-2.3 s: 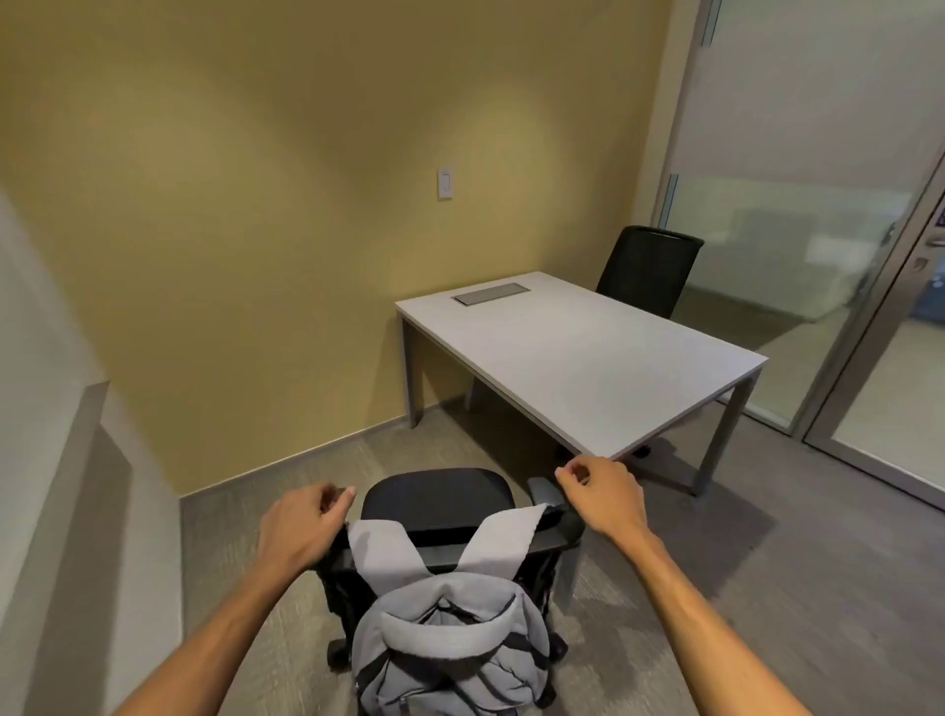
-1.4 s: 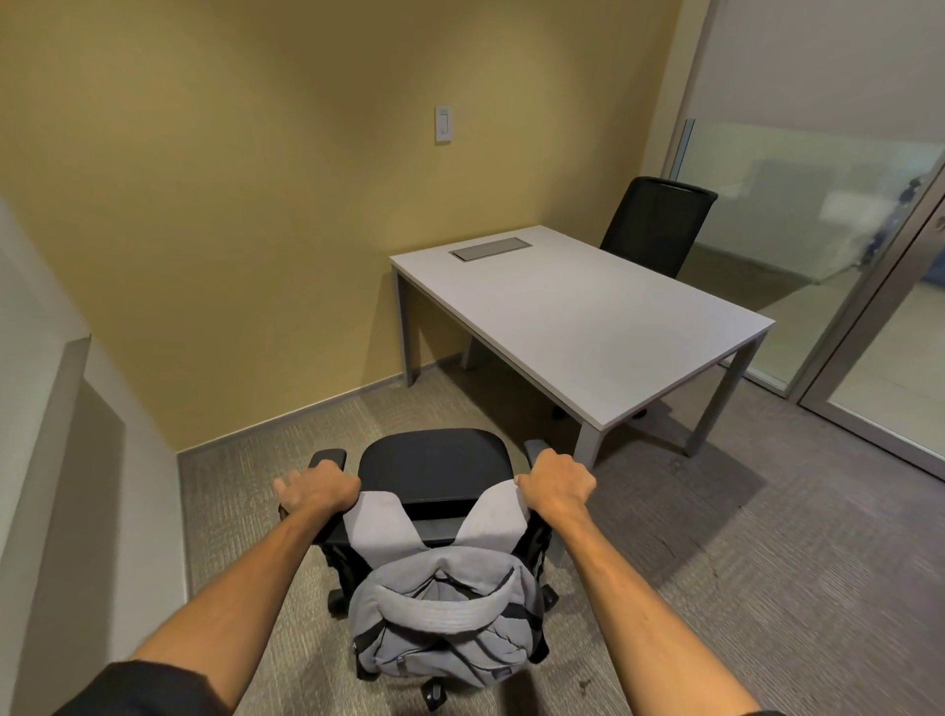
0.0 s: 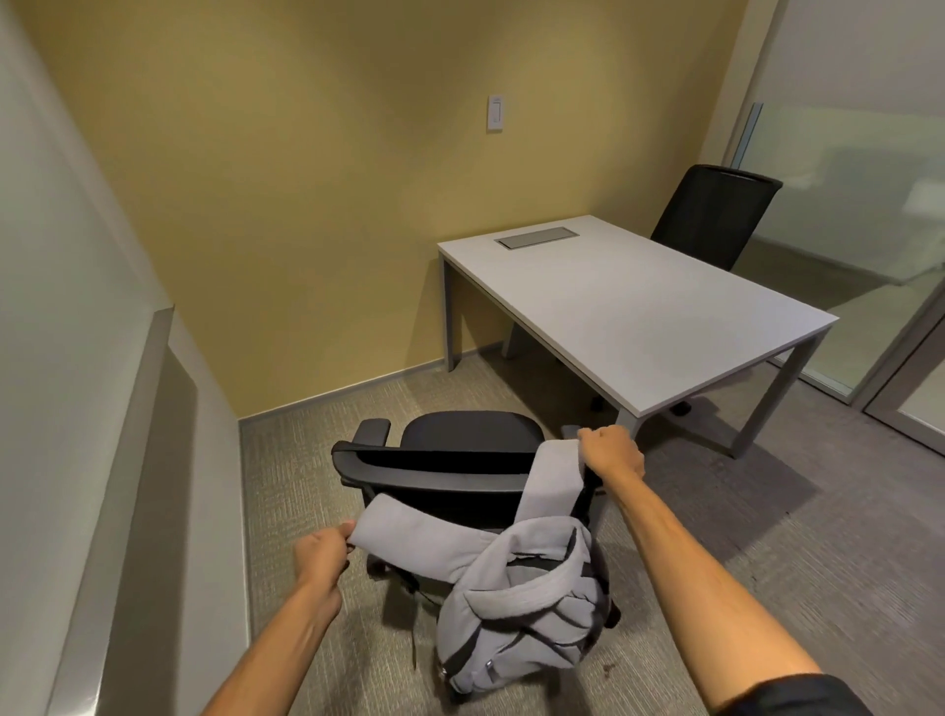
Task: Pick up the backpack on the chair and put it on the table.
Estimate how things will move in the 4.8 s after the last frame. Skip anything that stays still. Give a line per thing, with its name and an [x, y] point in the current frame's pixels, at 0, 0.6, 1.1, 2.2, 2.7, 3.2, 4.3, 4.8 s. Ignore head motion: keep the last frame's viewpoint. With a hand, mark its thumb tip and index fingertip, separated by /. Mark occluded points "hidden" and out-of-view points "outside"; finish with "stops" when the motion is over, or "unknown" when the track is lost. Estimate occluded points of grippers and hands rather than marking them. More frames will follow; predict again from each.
gray backpack: [520, 602] [607, 572] [697, 499] [660, 364] [619, 299] [467, 234] [399, 214] [394, 193]
left hand: [353, 532]/[358, 534] [451, 487]/[454, 517] [612, 492]/[579, 463] [576, 169]/[574, 182] [530, 270]/[514, 275] [401, 214]/[401, 210] [364, 202]/[364, 200] [365, 178]/[367, 178]
right hand: [586, 432]/[588, 449] [678, 388]/[677, 398] [798, 219]/[800, 232] [760, 316]/[736, 305] [724, 195]/[701, 238] [523, 196]/[538, 207] [421, 196]/[459, 212] [414, 174]/[447, 188]

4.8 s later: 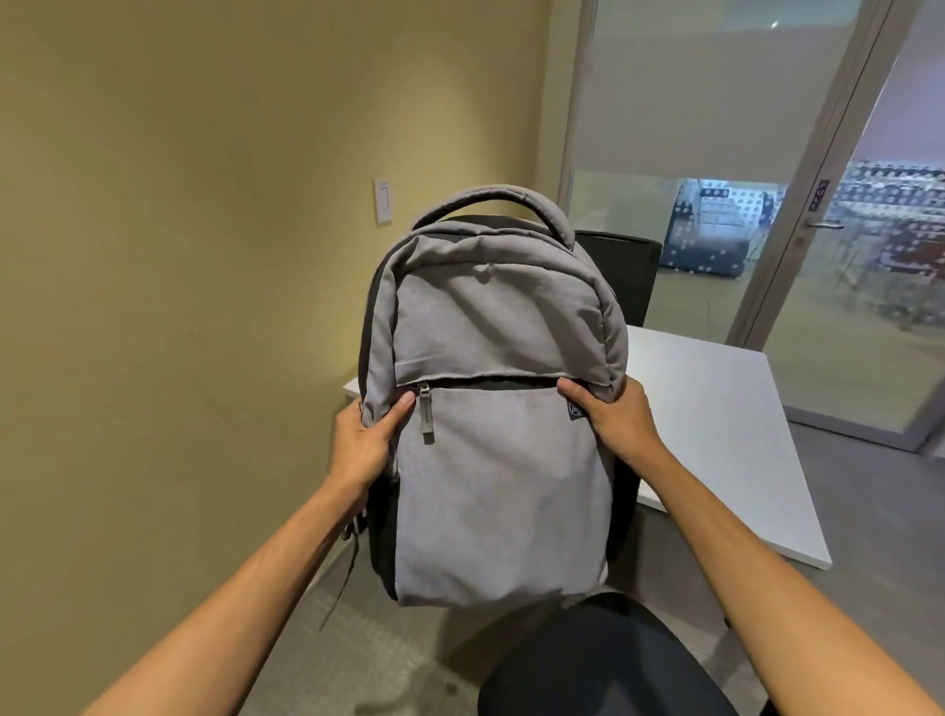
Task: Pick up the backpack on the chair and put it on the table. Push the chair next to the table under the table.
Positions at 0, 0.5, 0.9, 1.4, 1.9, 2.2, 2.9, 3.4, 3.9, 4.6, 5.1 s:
gray backpack: [496, 410] [449, 354] [414, 301] [406, 309] stops
black office chair: [605, 672] [605, 672] [605, 672] [605, 672] [605, 672] [605, 672] [605, 672] [605, 672] [605, 672] outside outside
left hand: [410, 394]/[410, 392] [386, 338]/[385, 336] [373, 292]/[369, 295] [377, 304]/[376, 315] [380, 307]/[377, 326] [383, 312]/[373, 329] [401, 349]/[401, 359] [514, 413]/[515, 432] [635, 519]/[628, 547] outside outside
right hand: [560, 374]/[578, 371] [488, 308]/[502, 320] [446, 272]/[464, 282] [426, 279]/[443, 287] [416, 282]/[436, 285] [422, 279]/[441, 277] [479, 321]/[486, 325] [612, 419]/[621, 427] [868, 653]/[891, 674] outside outside

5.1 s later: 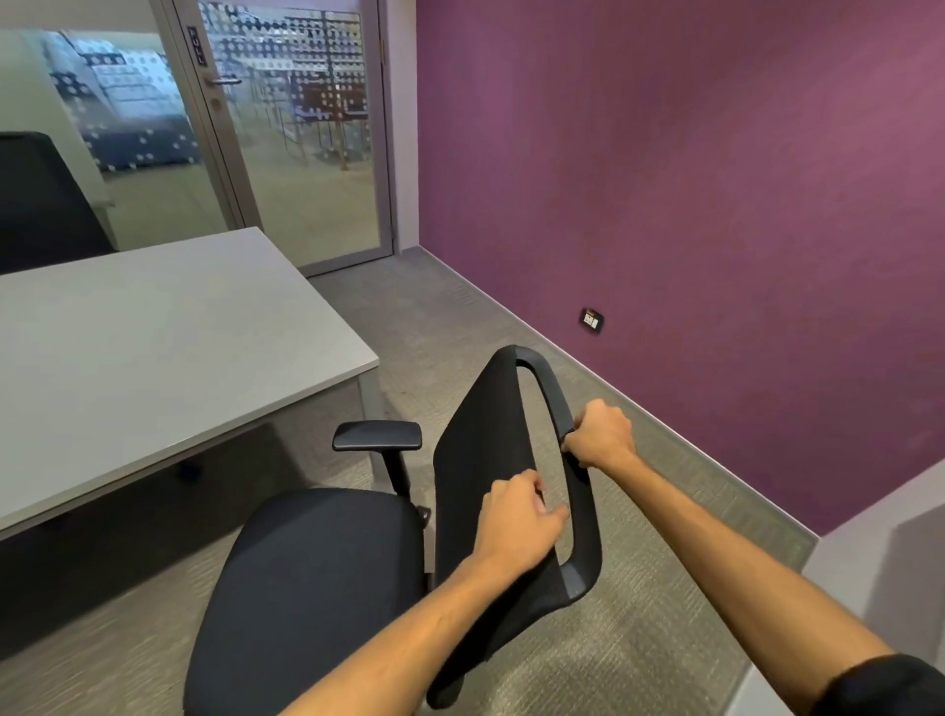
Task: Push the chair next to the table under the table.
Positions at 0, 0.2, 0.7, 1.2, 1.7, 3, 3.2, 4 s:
black office chair: [421, 568] [393, 574] [272, 616] [143, 615] [36, 632] outside outside outside
left hand: [568, 505]/[552, 498] [555, 529]/[528, 509] [391, 557]/[369, 536] [268, 595]/[236, 584] [56, 638]/[42, 625] outside outside outside
right hand: [572, 442]/[576, 440] [538, 459]/[540, 462] [428, 471]/[416, 442] [320, 511]/[334, 497] [185, 544]/[209, 529] [84, 468]/[88, 466] [81, 467]/[93, 461] outside

